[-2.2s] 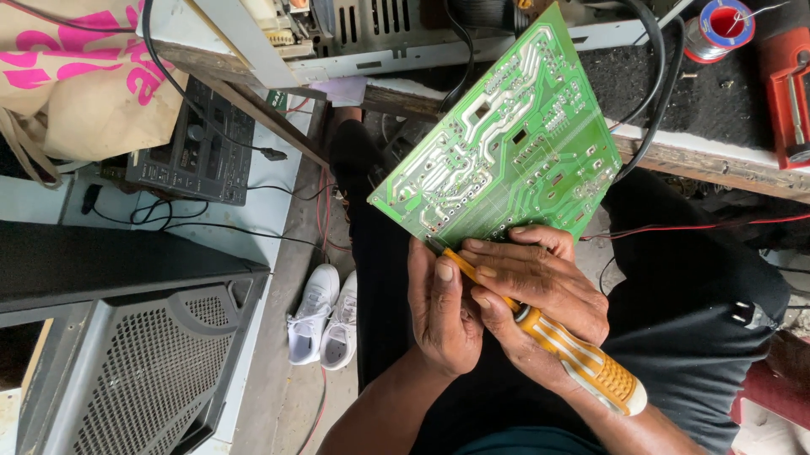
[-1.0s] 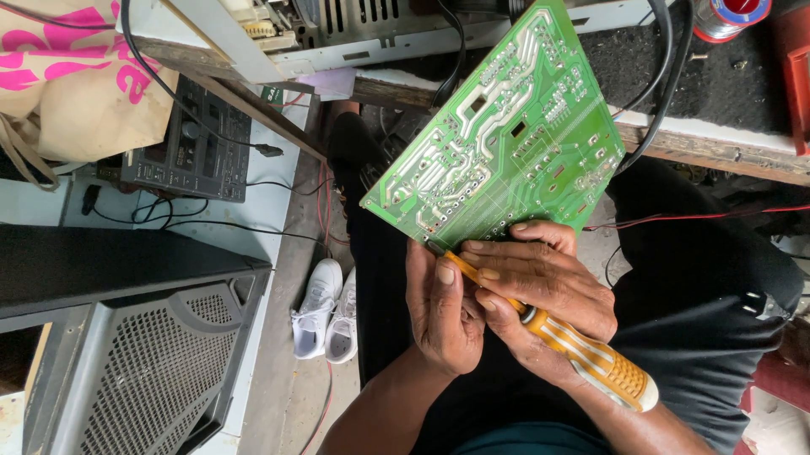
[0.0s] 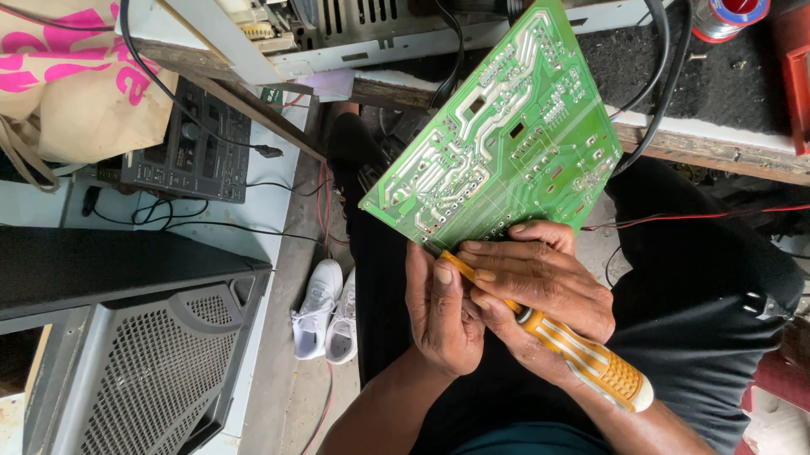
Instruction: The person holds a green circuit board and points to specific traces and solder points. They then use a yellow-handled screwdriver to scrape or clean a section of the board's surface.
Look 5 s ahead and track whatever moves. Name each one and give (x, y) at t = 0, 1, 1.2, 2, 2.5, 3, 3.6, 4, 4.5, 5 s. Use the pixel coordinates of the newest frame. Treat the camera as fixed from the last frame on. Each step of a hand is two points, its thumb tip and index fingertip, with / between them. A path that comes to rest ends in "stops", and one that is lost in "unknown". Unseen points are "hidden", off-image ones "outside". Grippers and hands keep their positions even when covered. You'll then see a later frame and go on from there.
yellow-handled screwdriver: (547, 330) (549, 332) (559, 334) (573, 324) (566, 335) (566, 335) (574, 336) stops
left hand: (457, 285)/(439, 263) (448, 281)/(440, 256) (457, 277)/(441, 270) (417, 232)/(431, 208) (412, 264)/(464, 200) (448, 261)/(461, 244) (471, 283)/(448, 266) (465, 274)/(448, 266) (467, 281)/(451, 269) (462, 283)/(451, 265)
right hand: (474, 297)/(472, 282) (477, 296)/(473, 283) (481, 299)/(483, 284) (502, 291)/(504, 276) (495, 293)/(493, 282) (494, 293)/(492, 279) (496, 290)/(494, 279) (496, 289)/(493, 275) (496, 291)/(496, 281) (499, 290)/(493, 275)

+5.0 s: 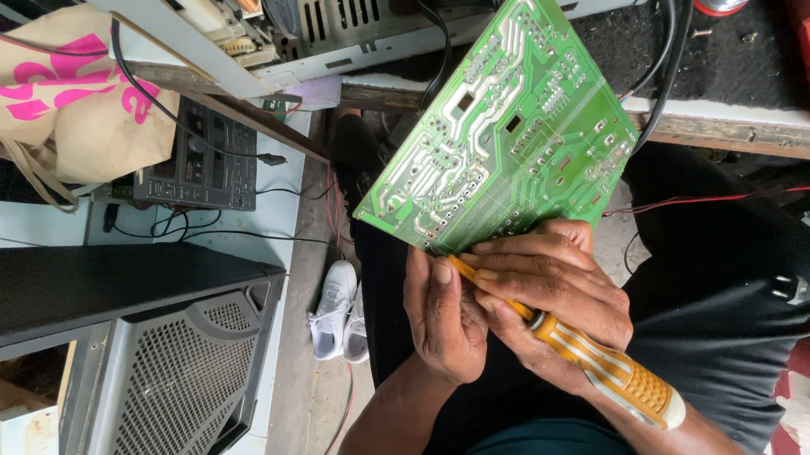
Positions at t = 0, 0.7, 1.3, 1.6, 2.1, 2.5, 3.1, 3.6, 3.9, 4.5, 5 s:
left hand: (458, 288)/(443, 271) (463, 284)/(445, 272) (457, 285)/(445, 270) (459, 278)/(446, 270) (457, 281)/(445, 272) (453, 286)/(434, 253) (456, 288)/(440, 265) (458, 283)/(436, 255) (454, 283)/(425, 238) (455, 287)/(432, 259) (455, 288)/(441, 270)
right hand: (487, 299)/(481, 283) (487, 296)/(484, 286) (486, 295)/(483, 282) (486, 295)/(484, 282) (479, 298)/(482, 288) (475, 301)/(476, 292) (478, 301)/(479, 291) (482, 300)/(475, 286) (476, 298)/(480, 289) (474, 311)/(474, 297) (477, 306)/(475, 290)

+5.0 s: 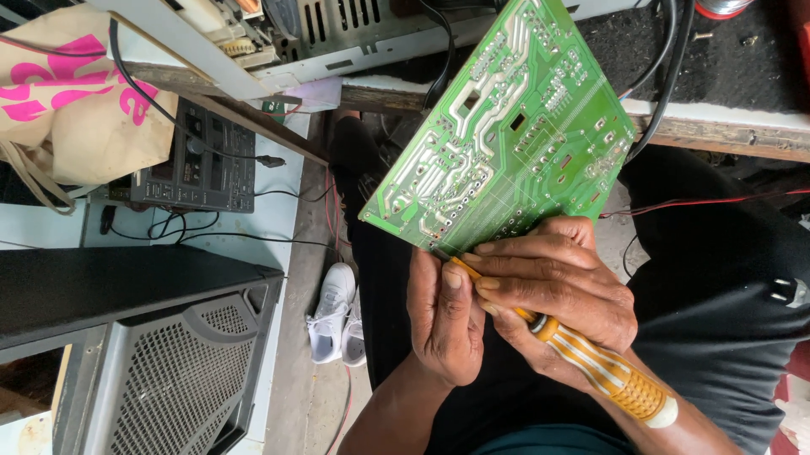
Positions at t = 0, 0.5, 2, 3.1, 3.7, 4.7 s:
left hand: (459, 289)/(444, 270) (464, 281)/(450, 276) (460, 283)/(439, 264) (457, 275)/(450, 241) (459, 284)/(428, 245) (435, 252)/(439, 259)

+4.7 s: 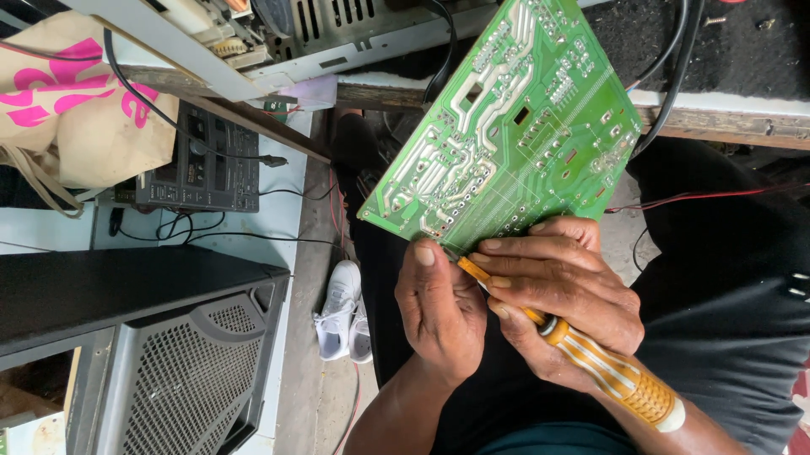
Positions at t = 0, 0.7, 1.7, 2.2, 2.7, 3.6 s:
left hand: (433, 251)/(437, 259) (435, 261)/(469, 222) (450, 285)/(462, 271) (460, 283)/(449, 273) (461, 283)/(451, 272) (462, 276)/(446, 276)
right hand: (494, 304)/(490, 290) (481, 294)/(484, 286) (489, 296)/(488, 285) stops

